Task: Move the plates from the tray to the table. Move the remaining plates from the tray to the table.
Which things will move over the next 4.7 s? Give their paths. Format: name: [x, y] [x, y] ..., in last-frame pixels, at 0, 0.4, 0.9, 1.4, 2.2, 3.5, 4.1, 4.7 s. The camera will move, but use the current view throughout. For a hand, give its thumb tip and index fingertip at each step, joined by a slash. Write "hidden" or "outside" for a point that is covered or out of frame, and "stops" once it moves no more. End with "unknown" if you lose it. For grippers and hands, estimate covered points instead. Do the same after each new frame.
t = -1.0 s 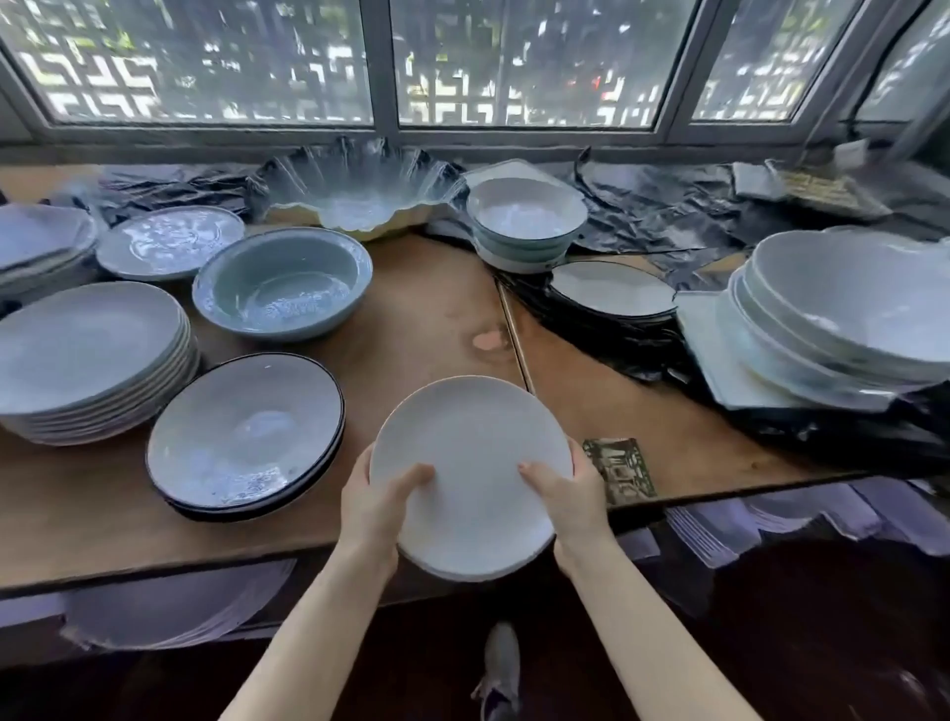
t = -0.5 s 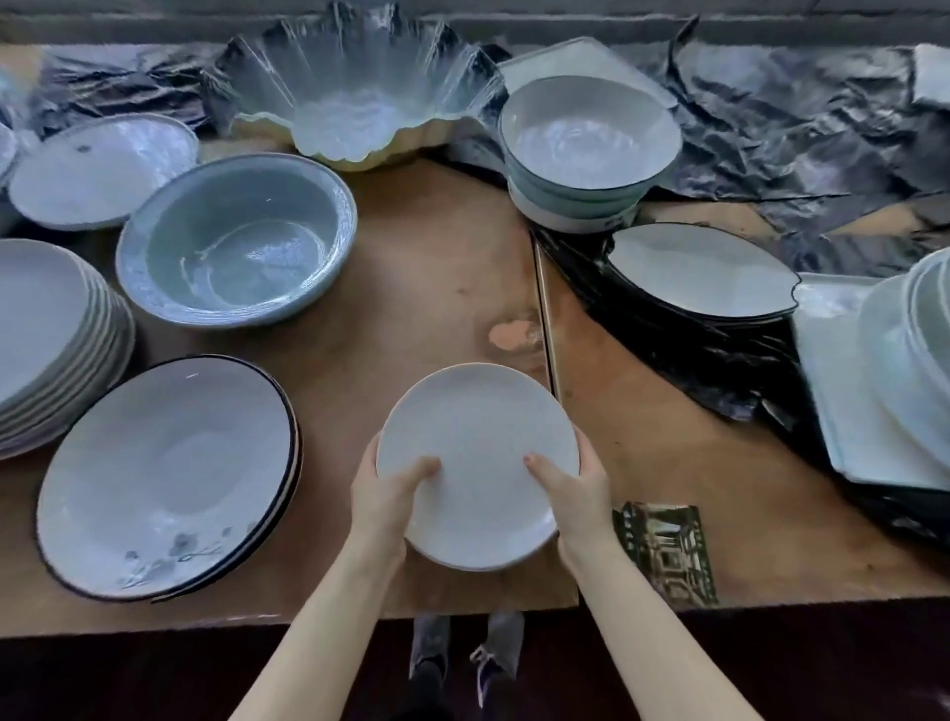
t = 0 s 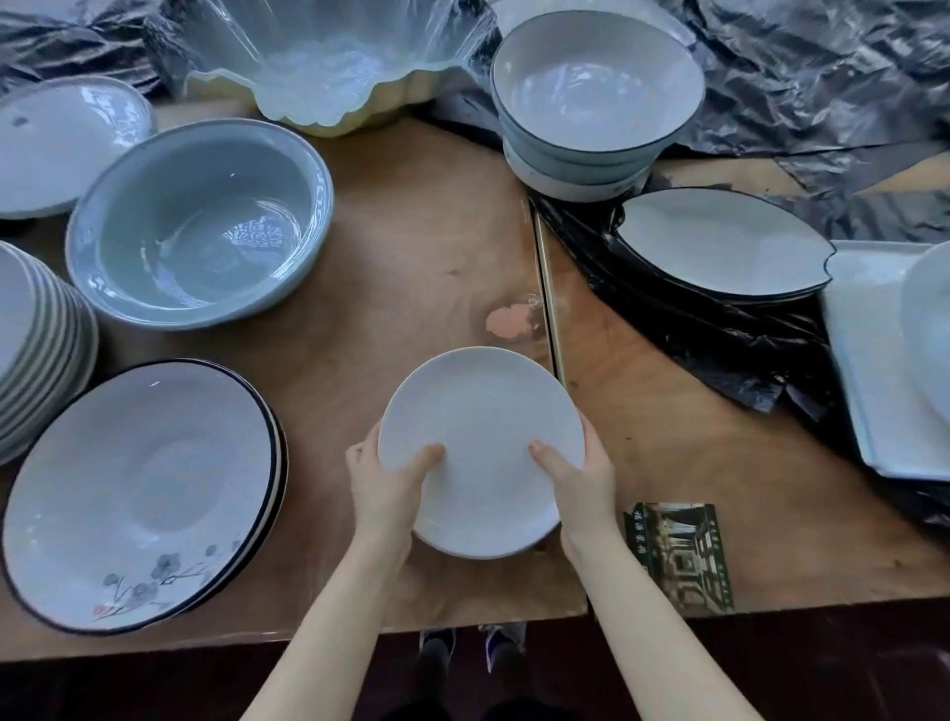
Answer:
left hand: [440, 445]/[413, 419] [426, 447]/[380, 405] [641, 569]/[672, 530] unknown
right hand: [532, 443]/[557, 406] [554, 445]/[575, 412] outside/[829, 710] unknown

